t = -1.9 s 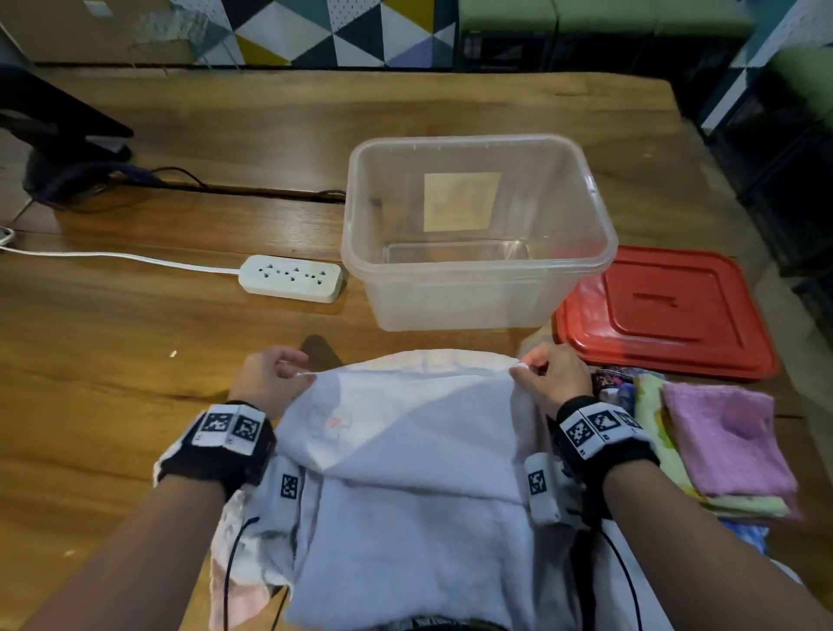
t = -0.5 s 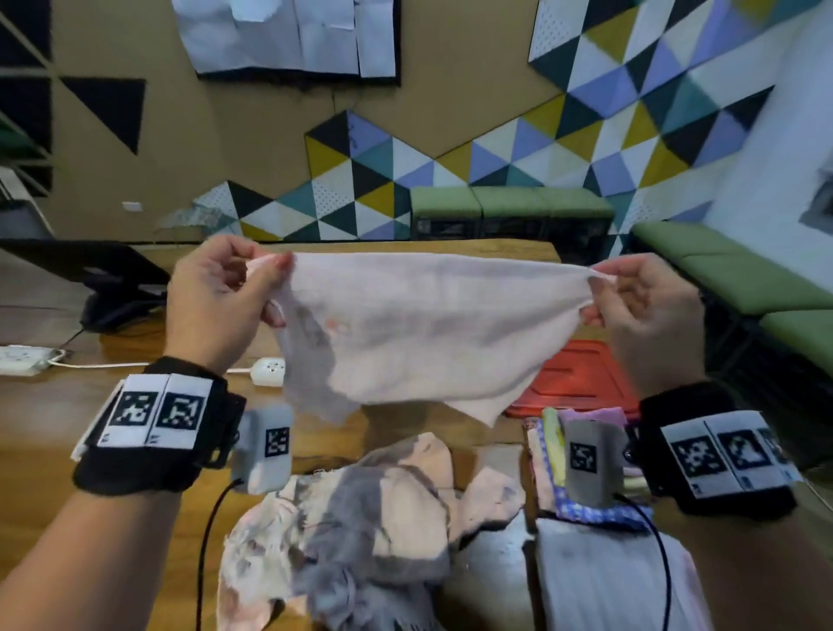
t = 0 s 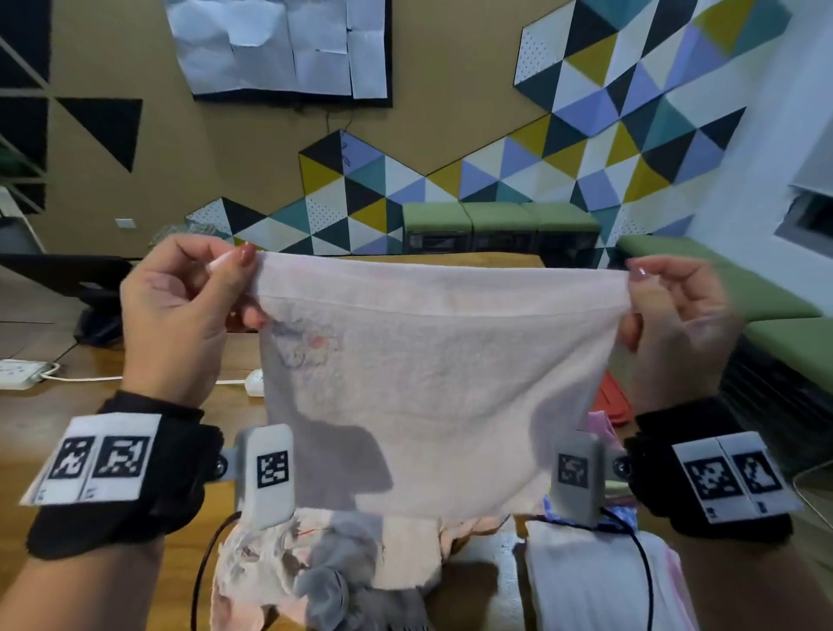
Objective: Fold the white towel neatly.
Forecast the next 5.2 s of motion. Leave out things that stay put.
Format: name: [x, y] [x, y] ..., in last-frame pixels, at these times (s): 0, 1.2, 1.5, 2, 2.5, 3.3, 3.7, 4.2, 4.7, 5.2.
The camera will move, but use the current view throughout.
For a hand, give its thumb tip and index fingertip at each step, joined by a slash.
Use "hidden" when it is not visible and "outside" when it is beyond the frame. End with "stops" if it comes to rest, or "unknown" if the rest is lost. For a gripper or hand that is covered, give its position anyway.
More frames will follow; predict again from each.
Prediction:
white towel: [436, 384] [387, 540] [386, 565] [394, 576] [398, 557] [445, 535] [460, 472] [468, 372] [436, 507] [432, 502]
left hand: [248, 241]/[237, 254] [272, 582]/[284, 523] [261, 605]/[268, 532] [319, 498]/[297, 510] [396, 493]/[378, 451] [451, 435]/[440, 424] [428, 460]/[420, 439] [425, 378]/[408, 356] [406, 505]/[403, 482] [403, 475]/[367, 461]
right hand: [636, 265]/[632, 270] [518, 564]/[494, 531] [521, 628]/[489, 605] [472, 560]/[461, 552] [386, 499]/[386, 474] [431, 475]/[431, 455] [479, 386]/[474, 381] [517, 365]/[528, 354] [472, 487]/[475, 477] [472, 500]/[491, 476]

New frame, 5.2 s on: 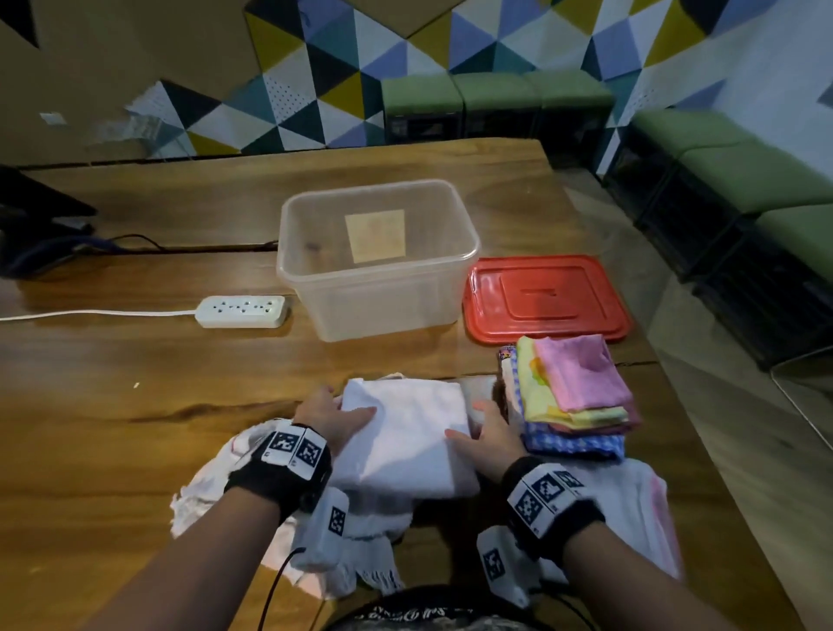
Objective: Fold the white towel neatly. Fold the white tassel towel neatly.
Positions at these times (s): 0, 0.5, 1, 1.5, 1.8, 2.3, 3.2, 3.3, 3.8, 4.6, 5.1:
white towel: [406, 436] [425, 449] [447, 472] [561, 545] [593, 531] [557, 549] hidden hidden hidden hidden hidden
white tassel towel with red stripe: [345, 527] [345, 527] [345, 527] [345, 527] [345, 527] [345, 527] [345, 527] [345, 527] [310, 529] [372, 472] [381, 480]
folded white cloth with pink edge: [618, 507] [618, 507] [618, 507] [687, 527] [725, 508] [669, 524] [609, 527] stops
left hand: [373, 411]/[335, 395] [403, 445]/[411, 422] [428, 464]/[428, 430] [539, 532]/[563, 503] [582, 499]/[564, 502] [528, 500]/[530, 500] [558, 521]/[533, 487] [549, 512]/[517, 479] [345, 469]/[346, 460] [323, 376]/[338, 401] [352, 337]/[339, 333]
right hand: [448, 432]/[470, 403] [465, 439]/[480, 405] [521, 594]/[543, 496] [662, 514]/[669, 497] [698, 541]/[692, 476] [603, 535]/[587, 461] [598, 540]/[599, 496] [581, 522]/[578, 479] [400, 537]/[390, 507] [466, 345]/[453, 337] [431, 426]/[408, 416]

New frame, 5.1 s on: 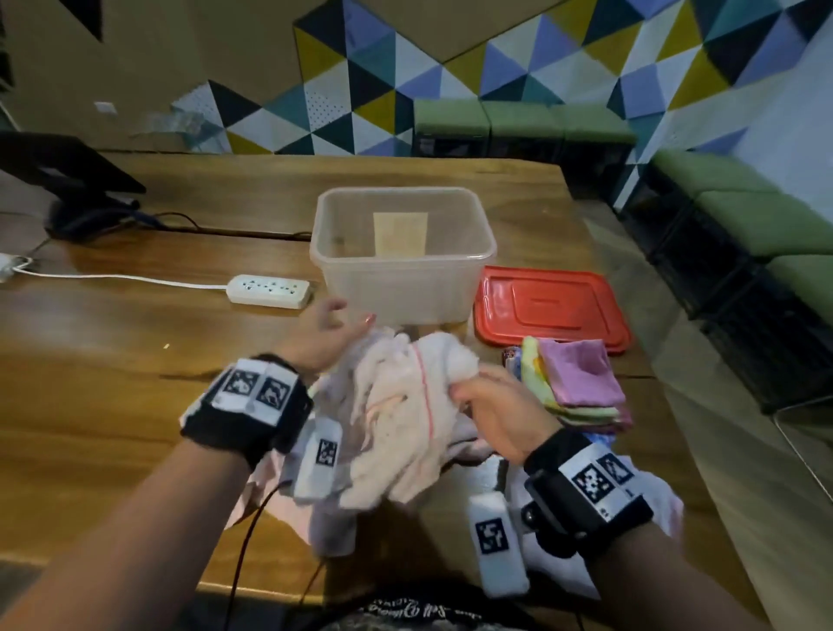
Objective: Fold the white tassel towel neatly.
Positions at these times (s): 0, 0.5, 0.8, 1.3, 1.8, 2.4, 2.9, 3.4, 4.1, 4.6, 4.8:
white tassel towel with red stripe: [397, 416] [407, 345] [388, 334] [401, 218] [372, 401] [368, 424] [376, 431] [365, 421] [367, 429] [370, 429] [372, 395]
left hand: [375, 311]/[363, 308] [399, 346]/[412, 390] [355, 299]/[377, 282] [319, 109]/[333, 77] [327, 406]/[311, 415] [316, 407]/[311, 397] [376, 355]/[358, 343] [326, 335]/[319, 326] [314, 338]/[308, 341] [329, 341]/[317, 335] [326, 306]/[321, 296]
right hand: [440, 390]/[420, 380] [411, 349]/[400, 267] [404, 292]/[449, 259] [527, 118]/[532, 115] [423, 448]/[457, 425] [433, 410]/[437, 405] [413, 375]/[420, 362] [456, 353]/[456, 356] [452, 343]/[457, 348] [453, 354]/[452, 355] [461, 317]/[468, 308]

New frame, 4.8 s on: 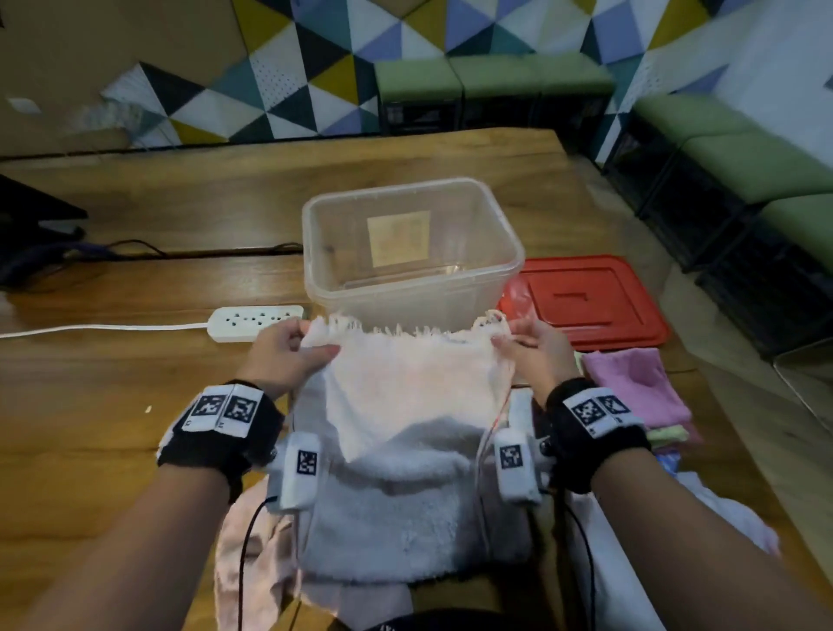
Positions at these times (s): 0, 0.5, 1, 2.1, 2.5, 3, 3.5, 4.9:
white tassel towel with red stripe: [406, 449] [444, 316] [470, 331] [409, 455] [415, 475] [410, 473] [412, 478] [436, 345]
left hand: [336, 349]/[328, 340] [306, 215]/[295, 192] [230, 196]/[237, 189] [399, 510]/[393, 503] [380, 505]/[380, 501] [348, 555]/[328, 535] [315, 562]/[324, 573] [262, 253]/[267, 256]
right hand: [493, 340]/[502, 331] [628, 228]/[658, 225] [715, 238]/[744, 241] [515, 505]/[523, 522] [514, 525]/[529, 516] [510, 577]/[527, 547] [544, 583]/[538, 574] [649, 276]/[642, 251]

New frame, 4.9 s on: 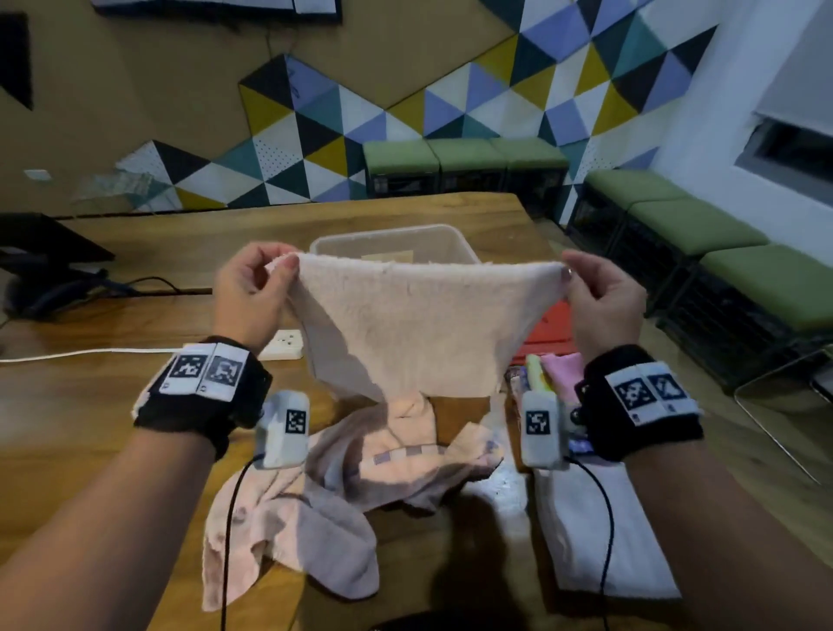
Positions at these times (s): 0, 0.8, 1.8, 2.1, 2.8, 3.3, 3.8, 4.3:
white tassel towel with red stripe: [419, 325] [399, 432] [400, 438] [390, 426] [387, 430] [396, 427] [436, 370] [430, 316]
left hand: [293, 259]/[299, 257] [307, 383]/[310, 387] [314, 418]/[301, 416] [298, 399]/[287, 395] [432, 479]/[425, 417] [438, 418]/[452, 395] [450, 364]/[452, 350] [383, 267]/[393, 257]
right hand: [568, 274]/[560, 257] [500, 384]/[495, 385] [477, 438]/[488, 440] [488, 407]/[487, 408] [466, 440]/[493, 432] [480, 413]/[487, 389] [467, 338]/[471, 294] [468, 270]/[479, 260]

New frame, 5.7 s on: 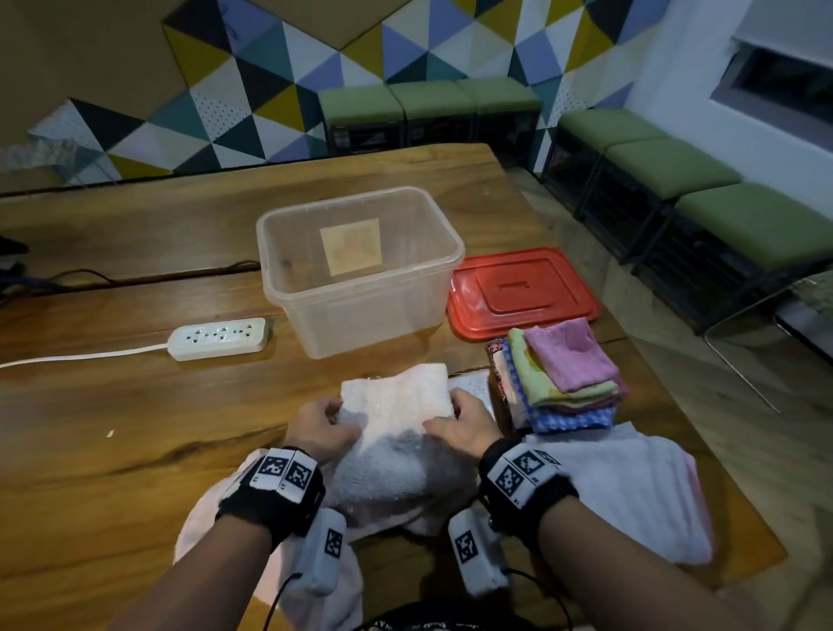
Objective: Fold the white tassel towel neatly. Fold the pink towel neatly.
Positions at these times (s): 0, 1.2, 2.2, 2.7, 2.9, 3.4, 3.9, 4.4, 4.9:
white tassel towel with red stripe: [397, 442] [776, 567] [652, 551] stops
pale pink towel: [267, 559] [324, 508] [341, 504] [423, 464] [409, 454] [369, 428] [374, 386] [380, 388] [364, 298]
left hand: [359, 427]/[345, 412] [503, 472]/[491, 453] [338, 461]/[336, 462] [401, 505]/[386, 515] unknown
right hand: [426, 422]/[431, 402] [594, 434]/[589, 421] [408, 422]/[413, 420] [454, 317]/[449, 303] [441, 368]/[446, 360] [391, 375]/[389, 373] [457, 298]/[439, 310] [459, 309]/[451, 271] [468, 233]/[480, 155]

